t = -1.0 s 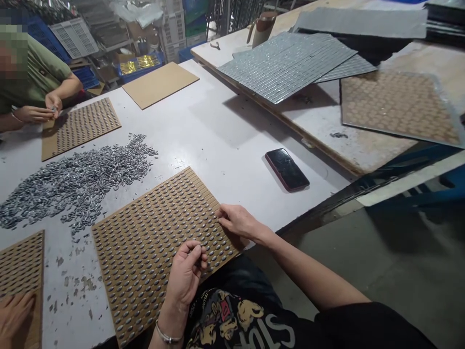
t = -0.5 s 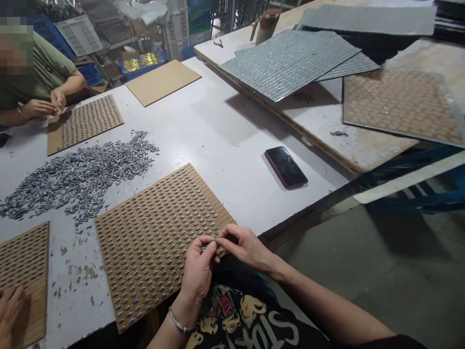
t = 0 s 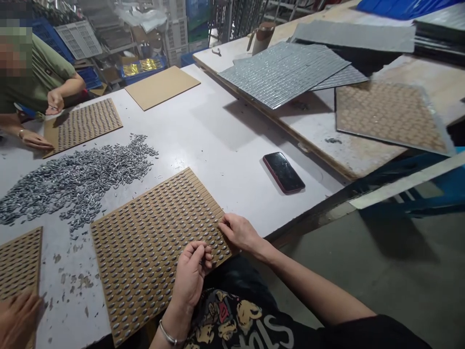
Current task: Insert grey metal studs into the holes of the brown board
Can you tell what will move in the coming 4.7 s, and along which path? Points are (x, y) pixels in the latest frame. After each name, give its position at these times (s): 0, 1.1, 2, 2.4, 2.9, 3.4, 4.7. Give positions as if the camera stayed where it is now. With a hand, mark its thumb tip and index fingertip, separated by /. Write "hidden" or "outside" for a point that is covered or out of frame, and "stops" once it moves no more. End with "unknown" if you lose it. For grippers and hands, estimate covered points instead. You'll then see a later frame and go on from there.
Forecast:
handful of grey metal studs: (203, 261) (209, 256) (209, 271) (211, 269) (219, 266) (217, 270) hidden
left hand: (203, 246)/(203, 246) (200, 241)/(211, 240) (211, 251)/(212, 254) (214, 254)/(213, 248) (220, 250)/(223, 256) (217, 253)/(218, 255) (225, 252)/(222, 250)
right hand: (222, 223)/(223, 227) (220, 239)/(215, 239) (226, 228)/(225, 233) (224, 228)/(223, 221) (229, 256)/(223, 254) (233, 234)/(231, 239) (232, 245)/(231, 244)

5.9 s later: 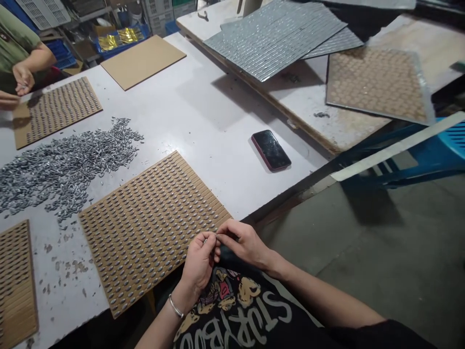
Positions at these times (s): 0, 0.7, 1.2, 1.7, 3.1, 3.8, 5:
handful of grey metal studs: hidden hidden (217, 254) (205, 252) (162, 190) (160, 179) (171, 185)
left hand: (214, 234)/(215, 239) (203, 235)/(205, 234) (218, 237)/(219, 240) (205, 234)/(206, 237) (161, 179)/(162, 182) (161, 172)/(160, 169) (177, 171)/(175, 176)
right hand: (220, 235)/(220, 237) (222, 220)/(223, 221) (225, 235)/(223, 238) (225, 223)/(225, 227) (174, 154)/(173, 157) (174, 156)/(172, 154) (175, 171)/(176, 173)

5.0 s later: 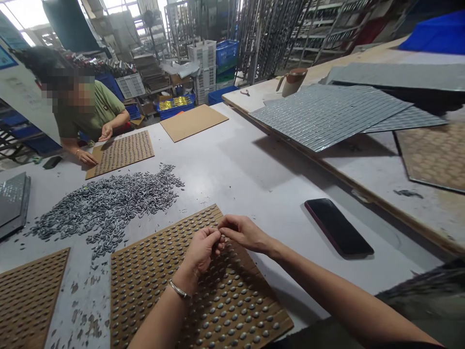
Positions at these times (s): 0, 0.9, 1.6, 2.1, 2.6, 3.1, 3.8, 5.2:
handful of grey metal studs: (215, 246) (204, 236) (215, 246) (208, 244) (201, 241) (217, 244) (217, 264) (214, 248)
left hand: (224, 232)/(220, 236) (197, 221)/(206, 223) (214, 227)/(221, 233) (217, 234)/(215, 239) (203, 226)/(205, 230) (206, 222)/(220, 225) (224, 245)/(224, 251) (205, 226)/(218, 227)
right hand: (221, 231)/(221, 233) (216, 207)/(219, 205) (218, 234)/(216, 236) (222, 231)/(221, 233) (220, 213)/(220, 211) (220, 239)/(220, 243) (225, 246)/(226, 245) (219, 247)/(218, 249)

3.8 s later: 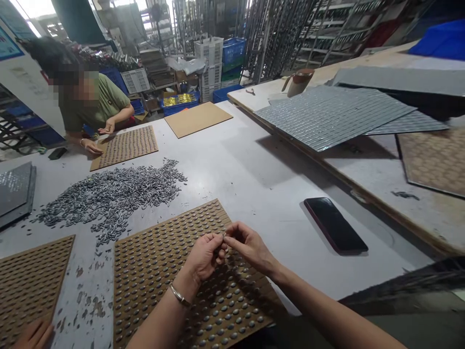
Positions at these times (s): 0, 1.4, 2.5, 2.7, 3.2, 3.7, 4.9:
handful of grey metal studs: (217, 252) (215, 238) (213, 243) (210, 244) (217, 239) hidden hidden
left hand: (225, 235)/(224, 241) (206, 217)/(219, 219) (217, 230)/(216, 232) (212, 228)/(212, 230) (200, 217)/(213, 217) (210, 227)/(218, 219) (209, 236)/(207, 238)
right hand: (226, 236)/(226, 235) (220, 237)/(218, 239) (228, 213)/(228, 218) (225, 212)/(225, 217) (223, 232)/(218, 232) (228, 253)/(223, 253) (227, 217)/(224, 218)

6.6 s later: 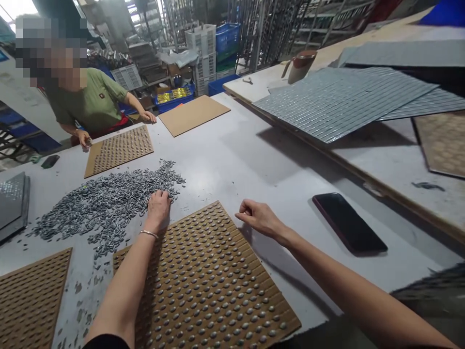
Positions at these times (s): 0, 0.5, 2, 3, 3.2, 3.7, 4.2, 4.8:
handful of grey metal studs: hidden (145, 192) (197, 253) (215, 286) (215, 285) (217, 279) (225, 284) (222, 282)
left hand: (170, 201)/(168, 199) (148, 190)/(148, 193) (183, 234)/(198, 224) (218, 265)/(220, 268) (220, 264)/(220, 262) (221, 260)/(217, 259) (230, 259)/(228, 262) (223, 259)/(222, 264)
right hand: (238, 215)/(244, 217) (247, 226)/(257, 230) (203, 245)/(198, 245) (232, 225)/(230, 226) (234, 224)/(232, 223) (229, 219)/(231, 216) (234, 257)/(231, 255) (237, 229)/(237, 234)

